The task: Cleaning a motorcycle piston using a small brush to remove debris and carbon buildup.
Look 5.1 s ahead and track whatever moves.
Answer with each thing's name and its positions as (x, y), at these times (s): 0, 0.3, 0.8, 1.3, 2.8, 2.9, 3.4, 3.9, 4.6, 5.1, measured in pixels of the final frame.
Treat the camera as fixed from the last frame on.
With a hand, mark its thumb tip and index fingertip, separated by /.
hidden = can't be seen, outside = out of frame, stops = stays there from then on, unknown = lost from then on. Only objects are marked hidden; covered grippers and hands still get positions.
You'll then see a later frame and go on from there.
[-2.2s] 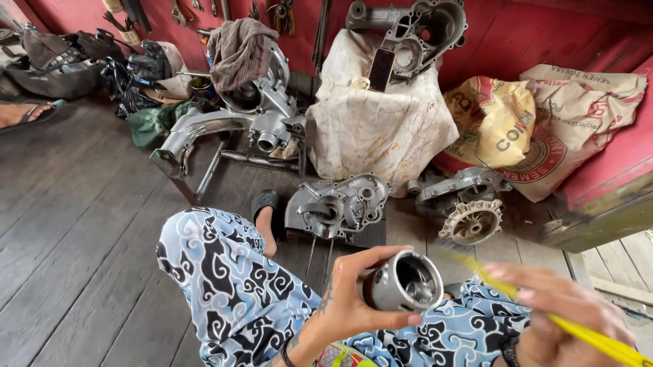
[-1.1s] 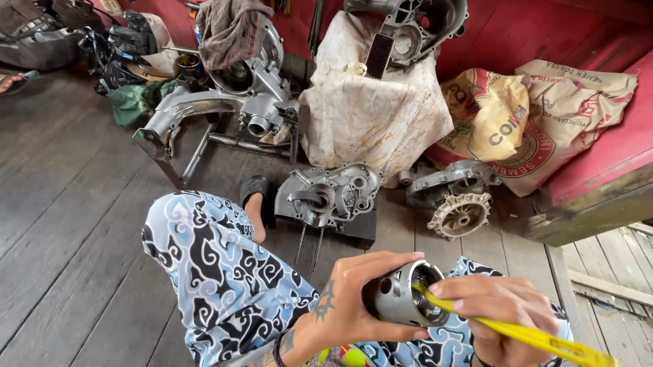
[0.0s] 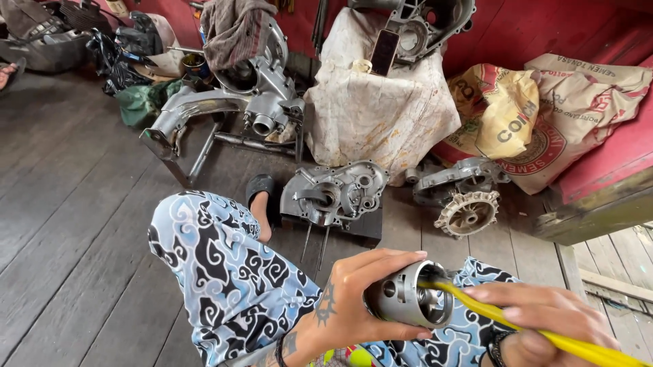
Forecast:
silver motorcycle piston: (412, 295) (411, 288) (404, 291) (404, 305) (403, 293) (403, 294) (403, 289) (398, 278) (399, 280) (397, 303)
yellow-handled small brush: (531, 327) (510, 329) (514, 326) (507, 334) (525, 317) (524, 320) (530, 284) (530, 284) (530, 292) (521, 321)
left hand: (425, 332)/(424, 255) (424, 313)/(420, 254) (412, 329)/(416, 256) (401, 337)/(424, 284) (416, 330)/(420, 254) (416, 328)/(420, 254) (417, 313)/(418, 252) (414, 293)/(411, 248) (421, 302)/(404, 242) (394, 342)/(421, 281)
right hand: (528, 312)/(517, 310) (500, 312)/(501, 308) (502, 314)/(505, 314) (497, 328)/(499, 325) (527, 321)/(513, 303) (513, 323)/(499, 305) (558, 293)/(546, 280) (557, 278)/(537, 280) (557, 299)/(546, 287) (543, 322)/(525, 314)

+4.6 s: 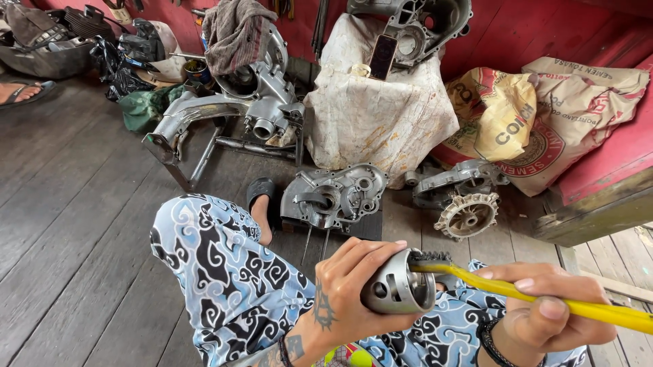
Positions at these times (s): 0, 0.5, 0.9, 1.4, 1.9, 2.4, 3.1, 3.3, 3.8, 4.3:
silver motorcycle piston: (400, 282) (398, 306) (405, 312) (399, 304) (402, 292) (391, 277) (400, 250) (400, 249) (397, 250) (394, 249)
yellow-handled small brush: (531, 295) (521, 323) (522, 324) (522, 300) (528, 317) (529, 303) (464, 323) stops
left hand: (422, 305)/(404, 245) (395, 344)/(422, 284) (397, 336)/(427, 293) (398, 338)/(420, 281) (420, 310)/(414, 257) (404, 270)/(399, 247) (407, 247)/(413, 238) (406, 244)/(409, 239) (411, 253)/(412, 241) (405, 249)/(409, 238)
right hand: (557, 301)/(547, 289) (543, 323)/(526, 316) (558, 333)/(537, 317) (555, 314)/(540, 295) (557, 307)/(537, 306) (587, 313)/(570, 298) (487, 345)/(486, 332) (494, 337)/(460, 328) (505, 344)/(492, 328) (493, 338)/(469, 326)

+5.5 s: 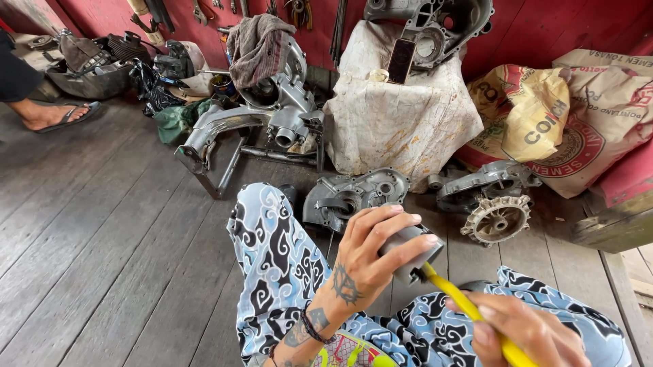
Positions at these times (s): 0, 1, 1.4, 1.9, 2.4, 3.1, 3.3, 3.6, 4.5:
silver motorcycle piston: (410, 252) (417, 264) (405, 254) (416, 265) (408, 253) (413, 264) (414, 264) (414, 267) (420, 274)
yellow-handled small brush: (482, 321) (489, 328) (481, 328) (491, 329) (487, 328) (529, 322) (533, 313) (533, 318) (541, 314)
left hand: (420, 253)/(433, 237) (420, 263)/(437, 246) (409, 253)/(426, 241) (420, 263)/(438, 246) (415, 257)/(430, 241) (418, 266)/(435, 249) (419, 268)/(438, 252) (419, 269)/(437, 254) (422, 276)/(442, 261)
right hand: (477, 313)/(490, 308) (495, 321)/(492, 319) (467, 314)/(481, 324) (473, 310)/(482, 319) (481, 321)/(481, 319) (495, 312)/(507, 316) (498, 298)/(510, 312) (500, 306)/(507, 312) (512, 303)/(524, 317)

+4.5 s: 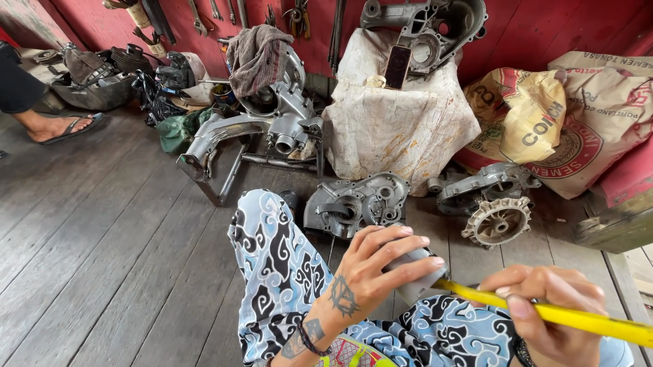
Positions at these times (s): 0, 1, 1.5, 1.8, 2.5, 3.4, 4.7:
silver motorcycle piston: (416, 273) (406, 269) (394, 262) (408, 289) (412, 294) (429, 312) (404, 275)
yellow-handled small brush: (536, 310) (487, 323) (442, 312) (505, 321) (489, 326) (486, 338) (459, 330)
left hand: (419, 275)/(437, 260) (417, 276)/(413, 238) (417, 280)/(384, 232) (426, 303)/(402, 250) (428, 294)/(415, 258) (440, 307)/(434, 277) (410, 280)/(418, 254)
right hand: (507, 300)/(519, 313) (479, 316)/(482, 312) (441, 341)/(457, 318) (484, 315)/(474, 308) (511, 353)/(511, 331) (484, 350)/(487, 335) (485, 348)/(490, 342)

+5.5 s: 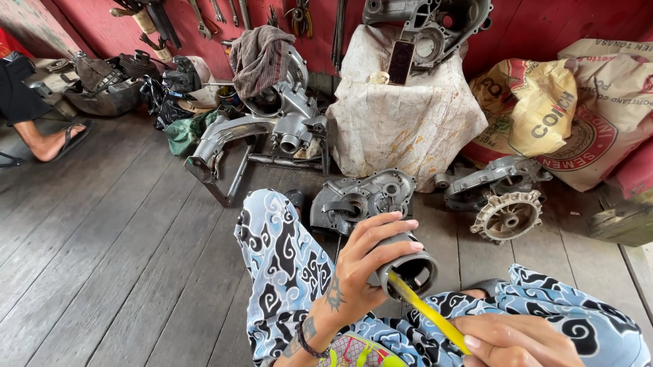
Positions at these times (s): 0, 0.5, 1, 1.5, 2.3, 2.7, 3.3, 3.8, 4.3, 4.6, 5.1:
silver motorcycle piston: (404, 268) (406, 268) (402, 260) (393, 253) (384, 250) (401, 275) (406, 276) (403, 260) (405, 255) (389, 248) (395, 250)
yellow-handled small brush: (449, 330) (483, 327) (484, 324) (478, 317) (465, 313) (504, 308) (500, 318) (496, 318) (525, 285) (493, 276) (511, 285)
left hand: (413, 274)/(419, 246) (414, 277)/(419, 241) (406, 263)/(416, 243) (398, 251)/(411, 234) (391, 252)/(386, 226) (412, 266)/(403, 246) (412, 274)/(412, 247) (408, 255)/(417, 243) (404, 251)/(421, 239) (389, 247)/(402, 229) (399, 248)/(404, 228)
right hand: (459, 346)/(473, 345) (490, 327)/(512, 344) (468, 323)/(480, 320) (444, 288)/(457, 300) (434, 294)/(449, 303) (469, 288)/(477, 300) (499, 307)/(518, 327) (491, 293)/(484, 321) (502, 253)/(486, 280) (475, 248)/(465, 274) (498, 256)/(489, 285)

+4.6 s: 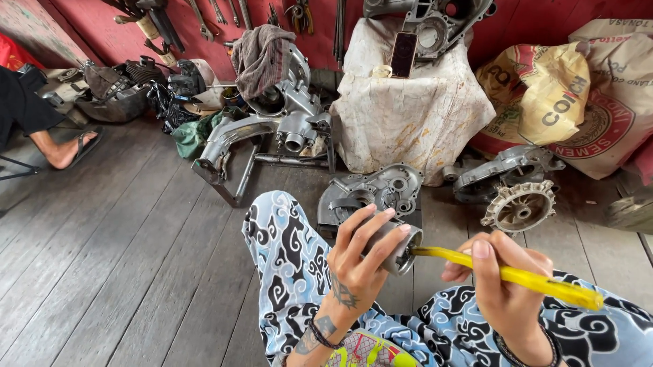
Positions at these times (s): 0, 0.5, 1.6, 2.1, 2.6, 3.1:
silver motorcycle piston: (393, 246) (399, 248) (395, 245) (395, 245) (401, 253) (406, 253)
yellow-handled small brush: (500, 272) (518, 281) (516, 270) (518, 286) (493, 317) (484, 321)
left hand: (393, 245)/(405, 227) (403, 246)/(407, 226) (398, 245)/(403, 223) (398, 246)/(402, 224) (406, 246)/(416, 232) (410, 246)/(422, 233)
right hand: (480, 244)/(471, 271) (504, 252)/(495, 281) (499, 242)/(498, 277) (500, 252)/(492, 287) (477, 276)/(471, 304) (484, 288)/(478, 312)

